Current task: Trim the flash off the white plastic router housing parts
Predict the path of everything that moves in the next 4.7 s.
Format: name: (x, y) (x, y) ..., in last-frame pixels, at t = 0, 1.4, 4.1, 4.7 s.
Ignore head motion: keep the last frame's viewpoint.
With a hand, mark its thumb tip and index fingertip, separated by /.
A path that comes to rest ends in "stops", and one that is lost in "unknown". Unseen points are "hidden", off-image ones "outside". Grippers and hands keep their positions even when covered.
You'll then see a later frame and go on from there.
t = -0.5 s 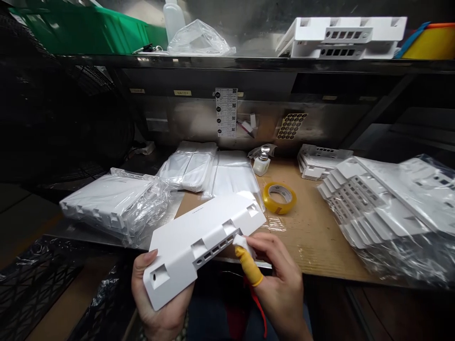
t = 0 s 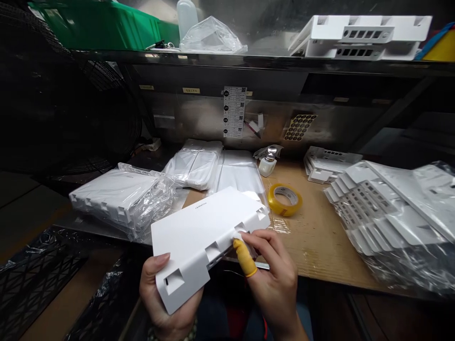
white plastic router housing: (206, 242) (216, 234) (226, 243) (244, 245)
small white pad: (239, 235) (216, 278) (296, 227) (313, 236)
left hand: (167, 247)/(167, 226) (170, 238)/(175, 230) unknown
right hand: (244, 247)/(239, 238) (222, 292)/(215, 275) (296, 232)/(290, 224) (324, 235)/(302, 238)

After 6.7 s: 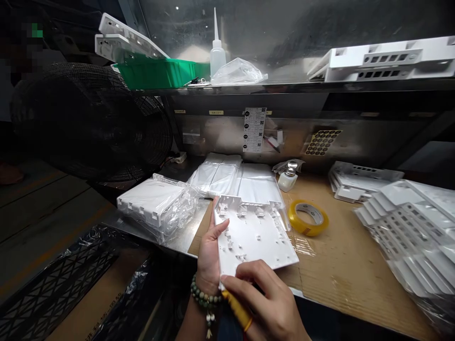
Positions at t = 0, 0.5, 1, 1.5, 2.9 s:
white plastic router housing: (252, 237) (229, 245) (222, 248) (231, 265) (247, 241)
small white pad: (223, 285) (297, 263) (307, 268) (306, 237) (309, 207)
left hand: (231, 218)/(231, 200) (191, 222)/(208, 210) (182, 226)/(200, 215) (191, 245)/(197, 219) (203, 225)/(196, 209)
right hand: (241, 290)/(228, 279) (318, 273)/(306, 262) (315, 280)/(307, 268) (320, 247)/(314, 234) (312, 206)/(312, 204)

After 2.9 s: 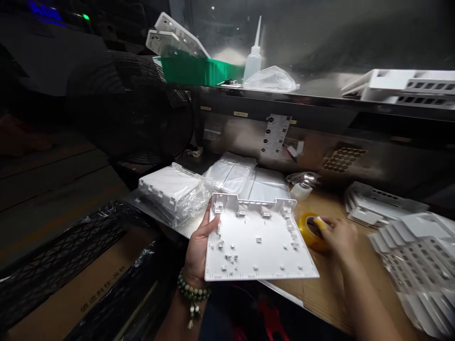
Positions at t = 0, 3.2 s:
white plastic router housing: (257, 240) (342, 297)
clear plastic bag: (269, 186) (279, 200)
left hand: (220, 217)/(211, 201) (275, 231)/(273, 229)
right hand: (322, 221)/(322, 218) outside/(383, 326)

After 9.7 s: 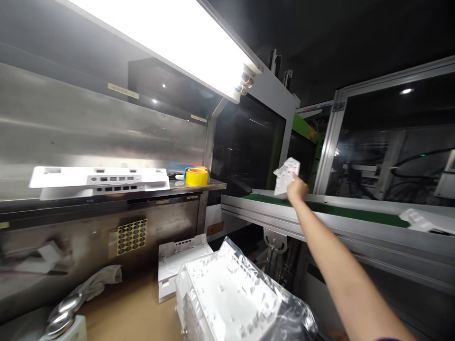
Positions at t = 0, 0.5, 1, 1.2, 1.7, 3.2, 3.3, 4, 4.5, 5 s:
white plastic router housing: (287, 176) outside hidden hidden hidden hidden hidden hidden hidden hidden
right hand: (281, 181)/(287, 176) outside unknown

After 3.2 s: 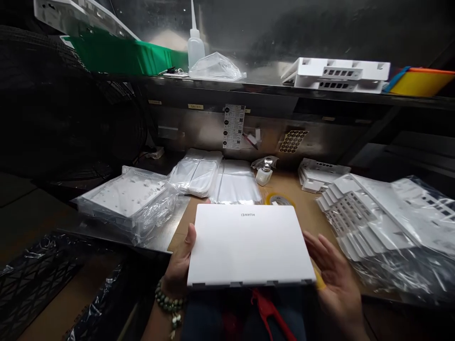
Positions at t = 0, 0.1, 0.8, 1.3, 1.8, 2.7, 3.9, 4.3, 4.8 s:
white plastic router housing: (249, 244) (246, 243) (244, 252) (240, 248) (251, 252) (225, 222) (220, 224) (226, 224) (226, 223)
small white pad: (280, 205) (280, 205) (280, 205) (280, 205) (280, 205) (276, 203) (245, 206) (240, 214) (233, 222)
left hand: (189, 221)/(206, 208) (186, 221)/(202, 207) (187, 224)/(204, 213) (210, 237)/(207, 225) (214, 259)/(219, 255) (223, 239)/(229, 223) stops
right hand: (309, 269)/(314, 241) (313, 269)/(308, 245) (312, 291)/(312, 267) (303, 280)/(300, 257) (303, 264)/(299, 252) (275, 198)/(279, 199) (249, 207)/(245, 203) (242, 219)/(239, 218) (242, 220)/(238, 220)

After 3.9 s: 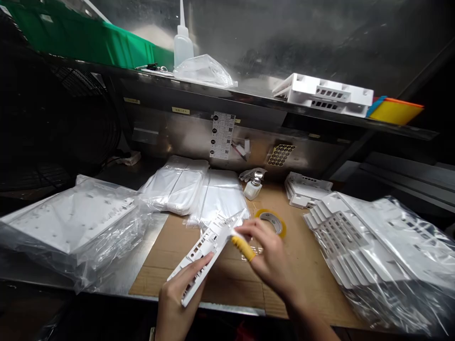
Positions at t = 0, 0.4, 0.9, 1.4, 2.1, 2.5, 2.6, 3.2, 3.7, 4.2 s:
white plastic router housing: (203, 256) (210, 255) (210, 253) (211, 253) (208, 264) (241, 272) (252, 273) (212, 267) (209, 267) (185, 282)
small white pad: (233, 233) (228, 244) (219, 256) (238, 230) (291, 228) (306, 258) (318, 267) outside outside (260, 284)
left hand: (204, 275)/(213, 257) (205, 277)/(213, 259) (206, 277)/(215, 259) (207, 275)/(214, 258) (196, 287)/(195, 266) (213, 307)/(214, 276) (169, 316)/(195, 246) (183, 245)/(213, 230) (176, 246)/(209, 230) (130, 264)/(165, 247)
right hand: (238, 235)/(234, 229) (230, 251)/(226, 250) (230, 253)/(225, 254) (237, 238)/(234, 242) (292, 222)/(278, 224) (310, 252)/(298, 252) (320, 258)/(307, 255) outside/(219, 331) outside (275, 287)/(265, 279)

